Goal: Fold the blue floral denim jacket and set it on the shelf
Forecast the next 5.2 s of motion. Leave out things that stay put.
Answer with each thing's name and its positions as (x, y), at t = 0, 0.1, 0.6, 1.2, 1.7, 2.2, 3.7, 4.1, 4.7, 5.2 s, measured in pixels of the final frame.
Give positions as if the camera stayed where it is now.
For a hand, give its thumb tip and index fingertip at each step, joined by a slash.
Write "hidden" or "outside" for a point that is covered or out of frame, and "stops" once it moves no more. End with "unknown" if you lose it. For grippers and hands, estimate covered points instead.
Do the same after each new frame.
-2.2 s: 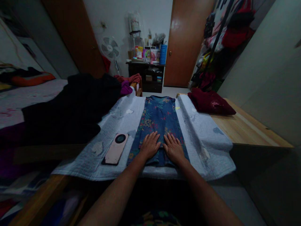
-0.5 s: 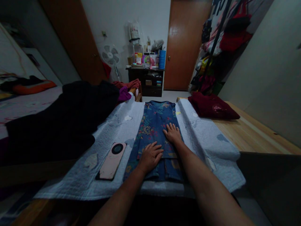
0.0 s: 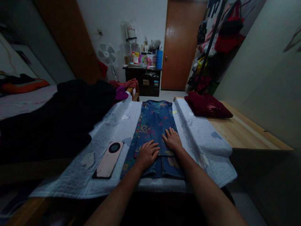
left hand: (158, 151)/(161, 149) (158, 151)/(161, 149) (158, 151)/(160, 148) (157, 152)/(155, 145) (157, 152)/(155, 146) (156, 149)/(155, 146) (151, 126)/(149, 121) (151, 126)/(148, 122) (150, 140)/(149, 134) (152, 147)/(150, 139)
right hand: (163, 136)/(166, 130) (163, 138)/(166, 131) (166, 153)/(168, 142) (154, 137)/(156, 130) (155, 133)/(159, 126) (157, 144)/(158, 136) (154, 141)/(155, 134) stops

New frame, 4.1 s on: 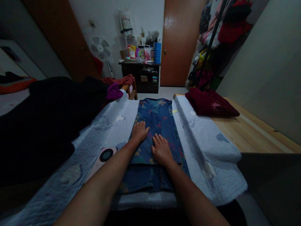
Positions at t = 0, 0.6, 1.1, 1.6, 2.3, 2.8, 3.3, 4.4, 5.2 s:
left hand: (148, 127)/(145, 123) (148, 144)/(146, 137) (150, 153)/(148, 143) (151, 153)/(147, 143) (155, 156)/(148, 142) (148, 153)/(148, 143) (149, 153)/(148, 143) (152, 154)/(148, 143) (157, 147)/(151, 139)
right hand: (151, 146)/(153, 137) (152, 146)/(153, 137) (152, 145)/(153, 138) (154, 148)/(157, 138) (160, 150)/(165, 140) (155, 145)/(156, 137) (156, 149)/(158, 139) (155, 147)/(160, 137) (167, 137)/(168, 132)

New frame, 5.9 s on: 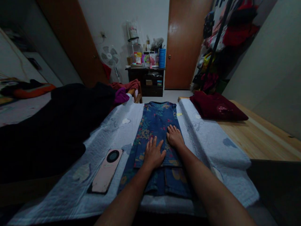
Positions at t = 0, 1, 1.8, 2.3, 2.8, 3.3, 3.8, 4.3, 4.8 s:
left hand: (165, 151)/(162, 140) (165, 151)/(163, 141) (164, 150)/(162, 141) (164, 150)/(162, 141) (163, 148)/(161, 141) (157, 149)/(153, 136) (159, 150)/(156, 139) (160, 151)/(159, 140) (164, 136)/(161, 134)
right hand: (167, 133)/(168, 127) (169, 123)/(171, 118) (168, 132)/(172, 125) (168, 141)/(172, 133) (171, 149)/(173, 140) (160, 134)/(159, 128) (156, 130)/(160, 123) (158, 124)/(162, 118) (160, 120)/(163, 117)

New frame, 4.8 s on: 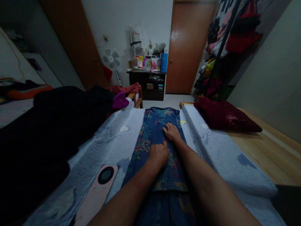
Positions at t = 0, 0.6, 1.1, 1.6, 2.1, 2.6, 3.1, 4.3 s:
left hand: (168, 150)/(165, 147) (164, 144)/(164, 143) (166, 145)/(165, 136) (160, 139)/(154, 130) (159, 141)/(150, 133) unknown
right hand: (163, 129)/(166, 125) (165, 123)/(168, 119) (166, 118)/(172, 114) (164, 115)/(165, 112) (146, 126)/(148, 120) unknown

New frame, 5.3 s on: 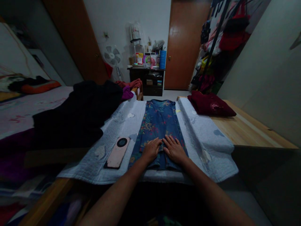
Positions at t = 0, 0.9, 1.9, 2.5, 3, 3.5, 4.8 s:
left hand: (159, 146)/(162, 142) (159, 152)/(163, 147) (158, 169)/(162, 150) (158, 170)/(162, 150) (155, 162)/(162, 149) (152, 163)/(158, 150) (137, 156)/(140, 145)
right hand: (163, 149)/(162, 140) (162, 156)/(162, 145) (175, 172)/(167, 153) (175, 162)/(167, 151) (174, 157)/(168, 152) (187, 158)/(180, 149) (179, 156)/(177, 148)

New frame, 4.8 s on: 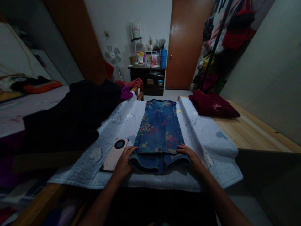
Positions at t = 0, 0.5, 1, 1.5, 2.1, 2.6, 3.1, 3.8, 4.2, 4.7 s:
blue floral denim jacket: (160, 129) (160, 129) (161, 126) (162, 114) stops
left hand: (134, 159)/(138, 148) (140, 157)/(145, 151) (143, 135)/(145, 138) (150, 110)/(149, 112) (153, 98)/(152, 98) (152, 103)/(150, 103) (153, 104)/(148, 97) (166, 113)/(164, 109) (166, 113)/(164, 109) (153, 109)/(149, 106)
right hand: (179, 159)/(177, 152) (179, 152)/(177, 146) (179, 137)/(177, 133) (175, 115)/(174, 114) (172, 100)/(172, 99) unknown

